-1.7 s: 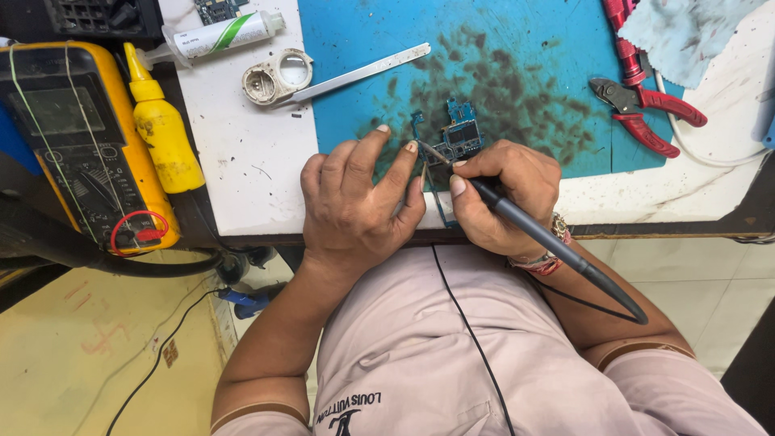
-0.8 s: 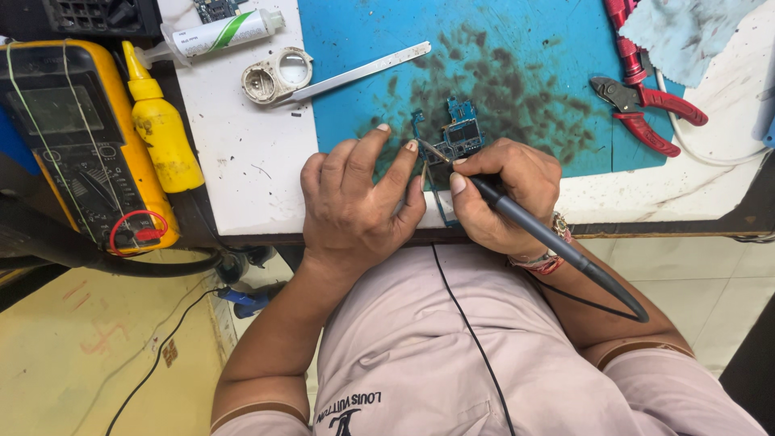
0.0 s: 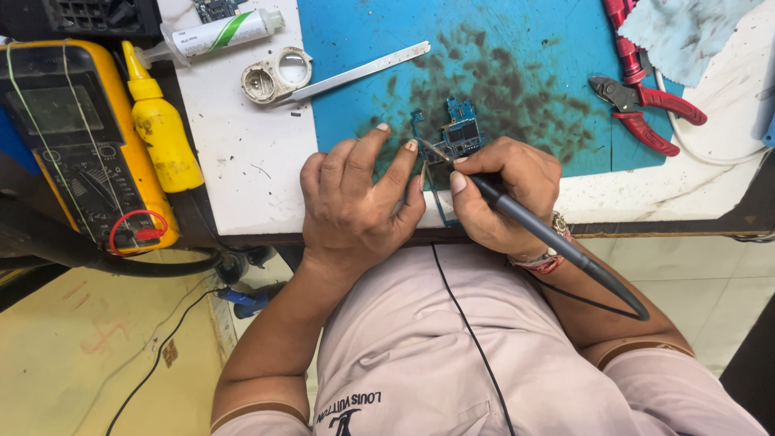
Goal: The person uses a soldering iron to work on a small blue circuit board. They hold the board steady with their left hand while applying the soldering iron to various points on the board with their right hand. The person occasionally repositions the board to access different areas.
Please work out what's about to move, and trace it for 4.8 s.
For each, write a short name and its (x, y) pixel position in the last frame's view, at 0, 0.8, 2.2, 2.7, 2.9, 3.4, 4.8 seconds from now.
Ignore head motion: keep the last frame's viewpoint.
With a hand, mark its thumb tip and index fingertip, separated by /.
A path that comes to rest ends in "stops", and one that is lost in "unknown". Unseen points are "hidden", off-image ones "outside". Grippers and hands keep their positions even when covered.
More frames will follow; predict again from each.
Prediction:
right hand: (457, 173)/(470, 167) (457, 173)/(468, 167) (464, 183)/(476, 175) stops

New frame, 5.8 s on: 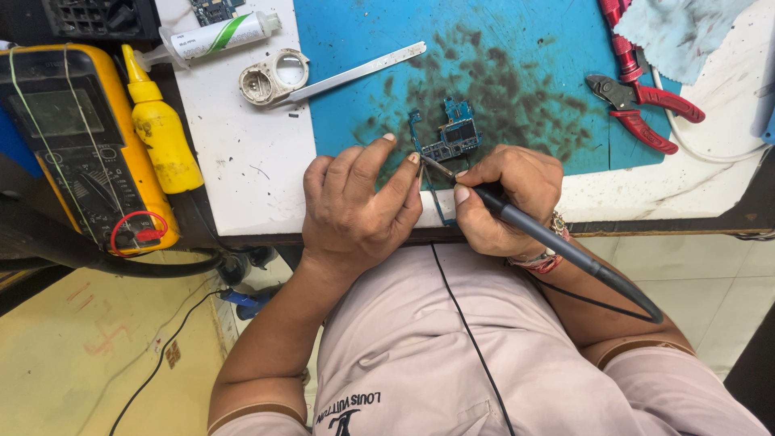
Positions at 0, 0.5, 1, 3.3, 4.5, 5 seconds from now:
grey soldering iron: (529, 225) (531, 225) (526, 223) (527, 224) (487, 175) (495, 155)
small blue circuit board: (446, 147) (445, 146) (445, 146) hidden (439, 151) (440, 127)
right hand: (463, 185)/(474, 179) (465, 186)/(478, 178) (460, 183)/(474, 177) (461, 183)/(474, 177) (463, 167)/(465, 114) (442, 142)/(492, 85)

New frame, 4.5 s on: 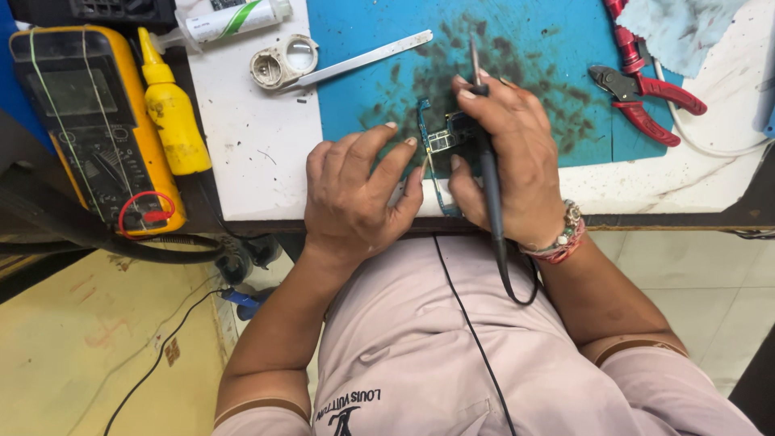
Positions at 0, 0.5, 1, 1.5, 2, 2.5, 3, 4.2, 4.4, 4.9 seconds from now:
grey soldering iron: (488, 163) (496, 145) (545, 145) (550, 165) (561, 178) (567, 189) (557, 164) (548, 194) (539, 205) (538, 211)
small blue circuit board: (441, 140) (443, 116) (433, 130) (434, 130) (436, 125) (430, 115) (435, 119) (427, 112) stops
left hand: (415, 170)/(407, 141) (408, 175)/(384, 154) (420, 175)/(398, 145) (442, 172)/(415, 125) (434, 159)/(418, 107) (433, 153)/(429, 123) (435, 154)/(424, 99) (424, 168)/(406, 130) (420, 168)/(404, 139) (416, 164)/(404, 134)
right hand: (465, 156)/(467, 102) (445, 133)/(494, 74) (516, 124)/(543, 78) (510, 122)/(527, 99) (511, 129)/(528, 119) (499, 152)/(512, 129) (496, 120)/(522, 97) (488, 144)/(501, 129) (480, 157)/(489, 143) (473, 166)/(485, 156)

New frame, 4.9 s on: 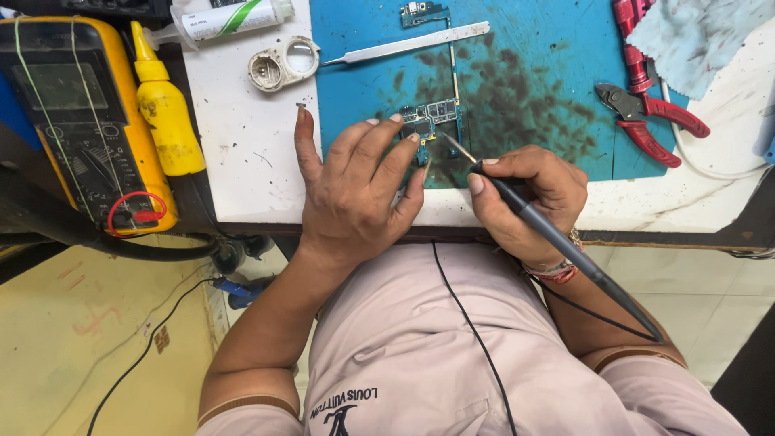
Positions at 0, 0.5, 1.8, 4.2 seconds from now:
grey soldering iron: (542, 225) (538, 230) (526, 220) (520, 231)
left hand: (421, 172)/(410, 141) (421, 176)/(410, 156) (425, 198)/(408, 152) (421, 192)/(409, 156)
right hand: (478, 177)/(492, 167) (468, 184)/(486, 178) (466, 175)/(477, 165) (456, 190)/(474, 186)

